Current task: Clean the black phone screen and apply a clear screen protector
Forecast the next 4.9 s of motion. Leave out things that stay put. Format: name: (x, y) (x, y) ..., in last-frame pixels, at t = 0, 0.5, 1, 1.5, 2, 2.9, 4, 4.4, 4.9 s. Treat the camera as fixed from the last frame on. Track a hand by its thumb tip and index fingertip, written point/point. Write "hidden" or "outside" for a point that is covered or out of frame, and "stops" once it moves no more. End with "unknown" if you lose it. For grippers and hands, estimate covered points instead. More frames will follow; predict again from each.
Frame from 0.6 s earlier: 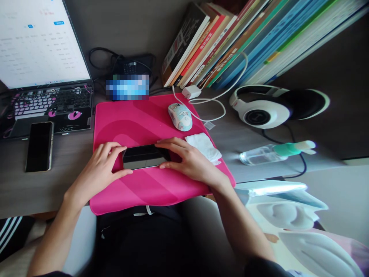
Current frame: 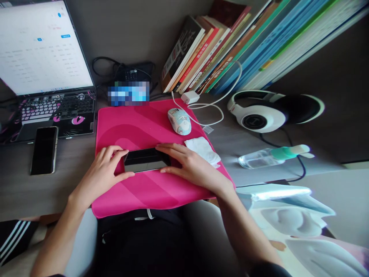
white cleaning wipe: (204, 151) (196, 146) (166, 159) (162, 153) (157, 149) (147, 161) (136, 163) (127, 156) (130, 165)
left hand: (133, 173)/(129, 152) (133, 174)/(130, 151) (133, 173)/(131, 149) (134, 172)/(132, 150) (133, 172)/(131, 151) (133, 173)/(129, 152) (129, 172)/(127, 153) (125, 170)/(125, 153) (123, 169)/(127, 152)
right hand: (162, 168)/(154, 148) (201, 150)/(194, 146) (175, 173)/(162, 163) (153, 174)/(157, 152) (151, 169)/(150, 150) (142, 185)/(141, 162) (129, 189)/(131, 161) (119, 181)/(122, 157) (127, 193)/(124, 170)

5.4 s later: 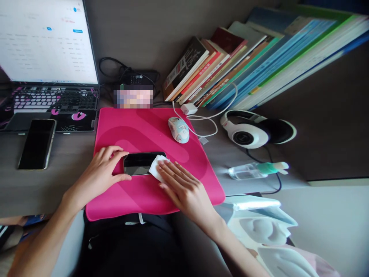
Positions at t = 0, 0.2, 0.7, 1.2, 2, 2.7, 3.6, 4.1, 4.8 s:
white cleaning wipe: (160, 167) (159, 162) (136, 158) (131, 166) (156, 161) (160, 161) (159, 160) (155, 157) (148, 157)
left hand: (130, 174)/(130, 153) (130, 175)/(130, 154) (127, 173)/(127, 154) (121, 171)/(127, 154) (130, 175)/(128, 154) stops
right hand: (162, 183)/(156, 164) (160, 181)/(157, 158) (127, 183)/(130, 156) (127, 195)/(125, 171) (155, 178)/(152, 158) (164, 175)/(156, 158) (155, 180)/(155, 157) (152, 173)/(151, 152) (143, 175)/(144, 153)

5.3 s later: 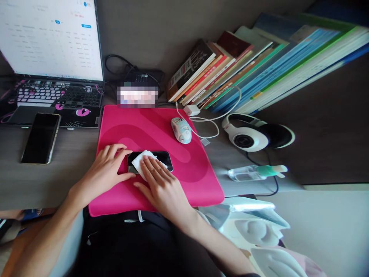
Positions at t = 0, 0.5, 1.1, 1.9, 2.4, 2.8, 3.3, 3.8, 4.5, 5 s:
white cleaning wipe: (144, 163) (136, 160) (169, 159) (204, 158) stops
left hand: (131, 172)/(132, 152) (126, 170)/(131, 151) (130, 170)/(133, 149) (129, 168)/(141, 155) stops
right hand: (136, 182)/(138, 161) (125, 183)/(125, 162) (174, 170)/(159, 162) (158, 162)/(152, 148) stops

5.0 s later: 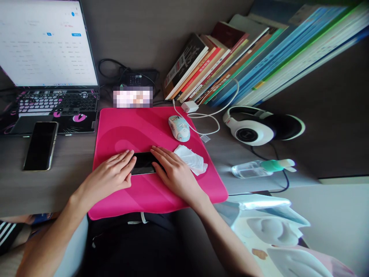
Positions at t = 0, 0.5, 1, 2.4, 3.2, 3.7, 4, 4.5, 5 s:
left hand: (126, 171)/(137, 159) (125, 172)/(136, 159) (124, 171)/(138, 159) (134, 175)/(135, 148) (135, 175)/(130, 154) (133, 174)/(131, 154) stops
right hand: (155, 163)/(147, 150) (155, 163)/(149, 151) (154, 172)/(154, 146) (164, 168)/(162, 146) (164, 171)/(161, 148) (164, 171)/(159, 150) stops

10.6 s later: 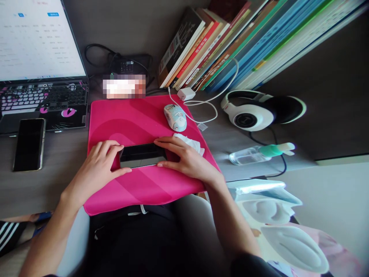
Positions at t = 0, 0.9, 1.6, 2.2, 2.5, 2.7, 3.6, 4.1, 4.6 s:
white cleaning wipe: (190, 143) (190, 143) (190, 143) (190, 143) (190, 143) (190, 143) (182, 149) (164, 150) (154, 145)
right hand: (158, 164)/(151, 143) (157, 164)/(151, 143) (157, 164)/(151, 143) (157, 163)/(151, 143) (157, 163)/(151, 143) (157, 163)/(151, 143) (176, 158)/(172, 136) (174, 161)/(160, 152) (150, 169)/(149, 146)

